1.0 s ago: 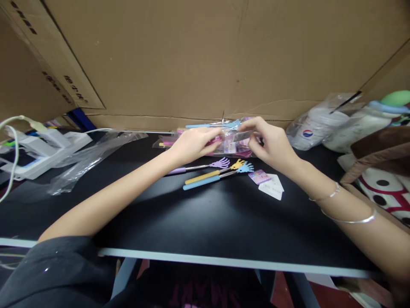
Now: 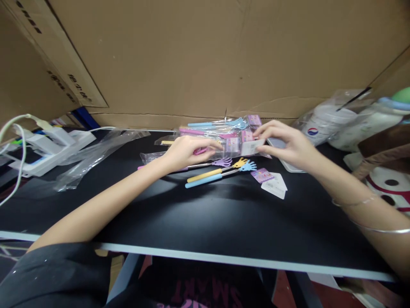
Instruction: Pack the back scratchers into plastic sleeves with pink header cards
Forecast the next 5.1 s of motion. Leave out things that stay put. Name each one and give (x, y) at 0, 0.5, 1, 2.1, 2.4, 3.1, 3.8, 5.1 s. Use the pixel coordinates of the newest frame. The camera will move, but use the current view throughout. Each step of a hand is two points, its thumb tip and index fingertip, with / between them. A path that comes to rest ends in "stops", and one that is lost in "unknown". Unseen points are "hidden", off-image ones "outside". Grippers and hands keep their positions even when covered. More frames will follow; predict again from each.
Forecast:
pink back scratcher: (178, 159) (188, 161) (194, 162) stops
blue back scratcher: (215, 124) (215, 124) (215, 124) (215, 124) (215, 124) (211, 125) (189, 142) (192, 106)
clear plastic sleeve: (191, 152) (195, 157) (187, 158) (168, 147) (95, 135) (100, 158) hidden hidden
clear plastic sleeve: hidden hidden hidden hidden (220, 123) (215, 125) (196, 141) (186, 79)
pink header card: (250, 148) (261, 159) (272, 171) (272, 171) (272, 171) (272, 171) hidden hidden
pink header card: hidden hidden hidden hidden hidden (242, 123) (227, 128) hidden
left hand: (212, 151)/(217, 150) (224, 152)/(218, 143) (166, 162)/(166, 159) (167, 146)/(172, 142) (116, 121)/(123, 120) (207, 135)/(209, 116) (213, 132)/(216, 133) (171, 30)/(167, 47)
right hand: (257, 150)/(260, 149) (225, 161)/(224, 151) (232, 158)/(234, 159) (206, 146)/(202, 146) (245, 125)/(241, 123) (237, 113)/(232, 115) (237, 132)/(234, 118) (194, 148)/(191, 140)

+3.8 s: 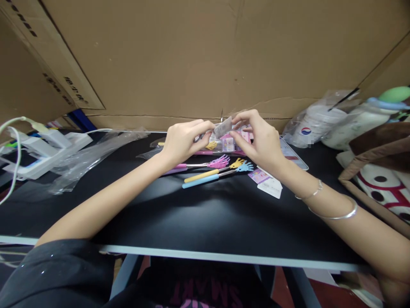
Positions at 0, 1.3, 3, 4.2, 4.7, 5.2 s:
pink back scratcher: (192, 165) (192, 165) (192, 165) (192, 165) (201, 167) (194, 170)
blue back scratcher: (186, 142) (187, 107) (215, 132) (218, 186) (211, 189) (210, 188)
clear plastic sleeve: (189, 140) (180, 81) hidden (91, 165) stops
clear plastic sleeve: hidden hidden hidden (223, 128) (221, 127) (224, 119)
pink header card: (223, 128) hidden (264, 172) stops
left hand: (208, 132)/(212, 133) (166, 34)/(162, 50) unknown
right hand: (232, 132)/(229, 118) (191, 148)/(187, 140) (250, 155)/(249, 160) (205, 225)/(203, 228) (242, 133)/(234, 127) (251, 110)/(248, 112)

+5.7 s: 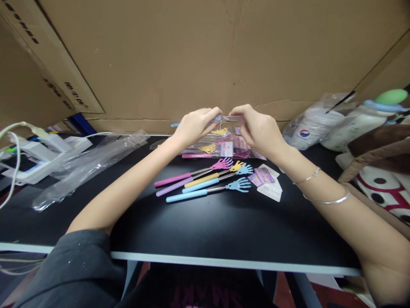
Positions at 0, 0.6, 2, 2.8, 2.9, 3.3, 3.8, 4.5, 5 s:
blue back scratcher: (202, 122) (180, 147) (172, 135) (175, 118) (176, 119) (189, 139) (238, 170) (185, 179) (188, 178)
clear plastic sleeve: (210, 121) (185, 145) (178, 119) (164, 106) (164, 107) (107, 93) (82, 100) (95, 168) (95, 168)
pink header card: (234, 119) (220, 134) hidden hidden hidden hidden (254, 162) stops
left hand: (217, 121)/(220, 117) (212, 140)/(211, 140) (193, 93)/(194, 95) (126, 78)/(154, 87) (127, 77)/(154, 86) (58, 65)/(76, 61) (100, 100)/(113, 99) (188, 168)/(187, 162) (200, 178)/(205, 167)
right hand: (238, 119)/(229, 114) (228, 132)/(228, 130) (227, 148)/(220, 144) (197, 139)/(197, 138) (198, 139)/(198, 137) (219, 151)/(219, 150) (283, 162)/(279, 161) (158, 218)/(157, 222) (235, 147)/(227, 140)

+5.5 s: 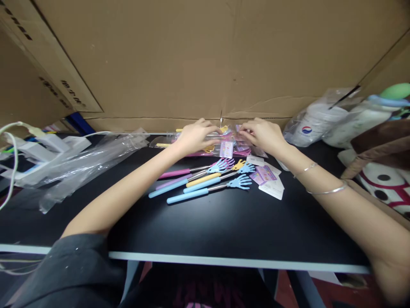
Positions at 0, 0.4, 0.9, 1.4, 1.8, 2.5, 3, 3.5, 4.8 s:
pink back scratcher: (208, 137) (206, 137) (193, 126) (181, 145) (179, 153) (176, 145) (169, 111) (172, 106) (232, 145)
clear plastic sleeve: (215, 136) (213, 135) (206, 124) (190, 143) (190, 150) (188, 141) (160, 98) (153, 89) hidden
pink header card: hidden hidden (237, 118) (225, 133) (226, 141) (255, 168) hidden hidden (255, 173)
left hand: (221, 142)/(221, 135) (226, 138)/(223, 132) (217, 127)/(217, 122) (211, 147)/(214, 136) (212, 154)/(218, 142) (205, 143)/(204, 134) (141, 57)/(164, 67) (135, 63)/(160, 64) unknown
right hand: (239, 134)/(238, 135) (238, 128)/(236, 129) (242, 117)/(231, 109) (233, 128)/(230, 125) (233, 137)/(229, 135) (263, 156)/(260, 156) (198, 154)/(194, 145) (205, 142)/(198, 138) (263, 154)/(257, 147)

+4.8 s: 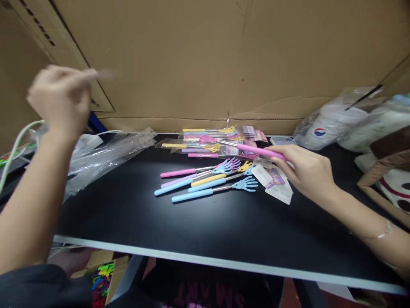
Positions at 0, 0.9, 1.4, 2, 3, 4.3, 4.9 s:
pink back scratcher: (238, 146) (211, 175) (212, 183) stops
yellow back scratcher: (191, 146) (191, 146) (195, 146) (196, 136) (189, 163) (182, 154) (166, 113)
clear plastic sleeve: (197, 147) (197, 147) (200, 147) (205, 132) (197, 160) (194, 151) (166, 97)
pink header card: (232, 148) (232, 148) (235, 134) (240, 116) (233, 142) (262, 140) (262, 163)
right hand: (271, 156)/(264, 149) (172, 194)/(171, 196) (223, 159)/(218, 164) (235, 128)/(238, 102) (236, 138)/(240, 137) (265, 131)/(269, 139) (246, 160)/(251, 162)

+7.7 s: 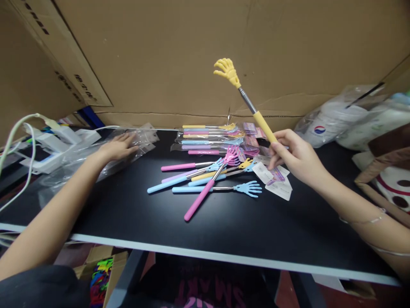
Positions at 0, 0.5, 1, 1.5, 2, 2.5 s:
yellow back scratcher: (251, 107) (254, 110) (255, 118) (268, 109) (257, 121) (253, 126)
clear plastic sleeve: (102, 158) (96, 154) (91, 161) stops
pile of packaged back scratchers: (217, 139) (217, 139) (220, 138) (218, 135) (191, 138) (177, 140)
left hand: (137, 145)/(133, 133) (131, 143)/(128, 130) (210, 155)/(214, 128) (211, 147)/(210, 127) (178, 150)/(173, 134) (173, 155)/(173, 128)
right hand: (268, 144)/(271, 142) (267, 148)/(270, 147) (279, 140)/(279, 146) (291, 134)/(291, 144) (283, 140)/(279, 147) (274, 143)/(276, 148)

